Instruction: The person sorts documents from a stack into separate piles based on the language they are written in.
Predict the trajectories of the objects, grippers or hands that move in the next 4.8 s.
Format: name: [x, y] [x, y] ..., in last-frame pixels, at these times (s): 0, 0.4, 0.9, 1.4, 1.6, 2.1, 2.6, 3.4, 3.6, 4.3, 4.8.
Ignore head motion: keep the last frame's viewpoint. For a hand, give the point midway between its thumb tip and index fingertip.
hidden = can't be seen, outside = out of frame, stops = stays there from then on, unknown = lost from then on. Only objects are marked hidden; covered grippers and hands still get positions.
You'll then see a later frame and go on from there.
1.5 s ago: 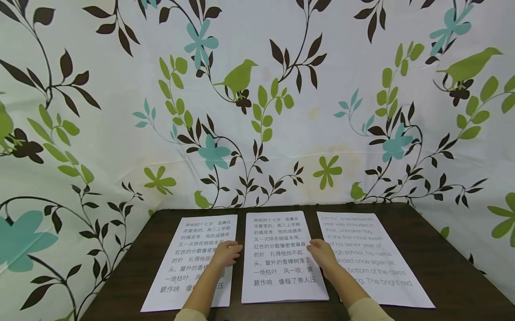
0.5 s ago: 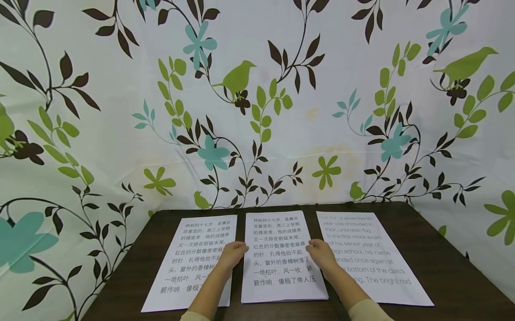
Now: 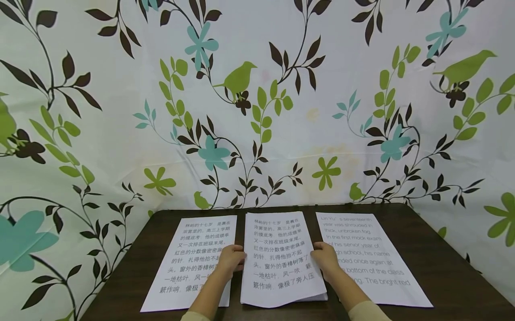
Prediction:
white sheet with Chinese text: [281, 255] [280, 256] [275, 251] [260, 237] [252, 237] [234, 234] [213, 238] [197, 247] [197, 250] [196, 256] [197, 258]
left hand: [241, 255] [243, 262] [236, 256] [219, 244] [212, 242] [193, 240] [172, 242] [153, 252] [153, 255] [153, 259] [149, 255]
right hand: [314, 253] [312, 263] [309, 256] [294, 243] [286, 240] [269, 237] [247, 241] [227, 251] [226, 254] [227, 259] [224, 260]

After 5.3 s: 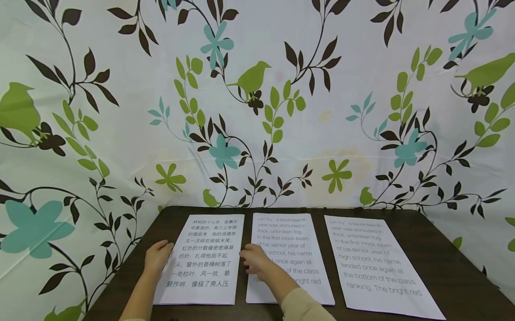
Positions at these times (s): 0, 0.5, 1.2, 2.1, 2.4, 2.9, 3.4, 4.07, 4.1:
left hand: [161, 245] [177, 241] [208, 237] [239, 244] [244, 247] [247, 249] [250, 249] [252, 255] [252, 256]
right hand: [240, 254] [255, 249] [279, 243] [306, 243] [313, 246] [318, 252] [315, 249] [321, 259] [321, 260]

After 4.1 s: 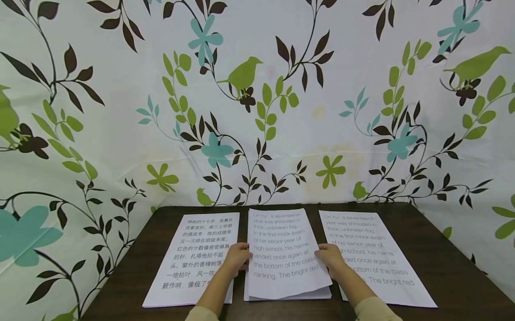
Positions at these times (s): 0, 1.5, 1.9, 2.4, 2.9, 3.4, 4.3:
white sheet with English text: [284, 251] [335, 232] [348, 233] [371, 237] [376, 247] [372, 252] [369, 255]
left hand: [248, 254] [296, 235] [310, 237] [332, 242] [341, 250] [338, 253] [334, 251]
right hand: [317, 255] [375, 241] unknown

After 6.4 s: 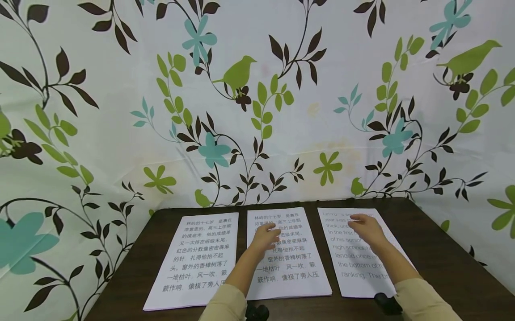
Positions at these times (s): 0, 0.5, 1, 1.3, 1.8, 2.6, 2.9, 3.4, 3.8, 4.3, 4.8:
white sheet with Chinese text: [282, 251] [282, 251] [282, 251] [282, 251] [282, 251] [282, 249] [282, 250] [282, 251] [280, 249] [274, 242] [256, 234]
left hand: [277, 230] [256, 232] [245, 239] [244, 242] [244, 242] [245, 239] [246, 244] [247, 250] [244, 250] [234, 244] [216, 237]
right hand: [352, 221] [328, 226] [317, 236] [314, 242] [313, 244] [314, 240] [315, 245] [315, 254] [314, 254] [308, 245] [290, 236]

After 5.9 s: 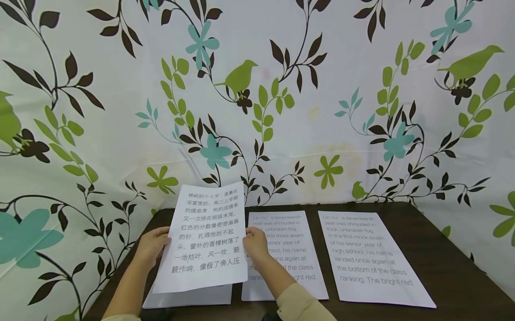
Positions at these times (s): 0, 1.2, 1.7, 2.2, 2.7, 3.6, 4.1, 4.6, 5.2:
white sheet with Chinese text: [207, 235] [200, 253] stops
left hand: [165, 236] [161, 250] [160, 252] [158, 250] [175, 243] [217, 236] [234, 240] [243, 247] [245, 248]
right hand: [241, 236] [226, 259] [226, 261] unknown

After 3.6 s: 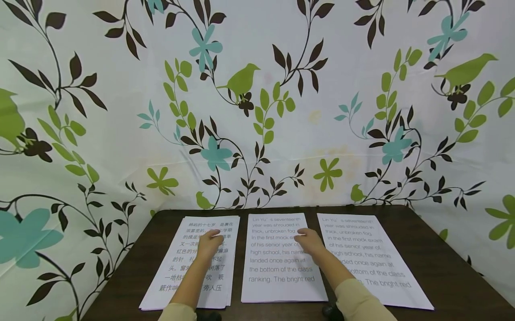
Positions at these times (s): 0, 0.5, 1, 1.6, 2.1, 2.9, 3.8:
white sheet with English text: [281, 254] [281, 254] [281, 254] [282, 254] [282, 254] [284, 254] [313, 238]
left hand: [217, 237] [235, 241] [243, 249] [245, 250] [245, 248] [247, 255] [272, 236]
right hand: [295, 237] [311, 238] [315, 249] [313, 251] [315, 250] [319, 257] [351, 244]

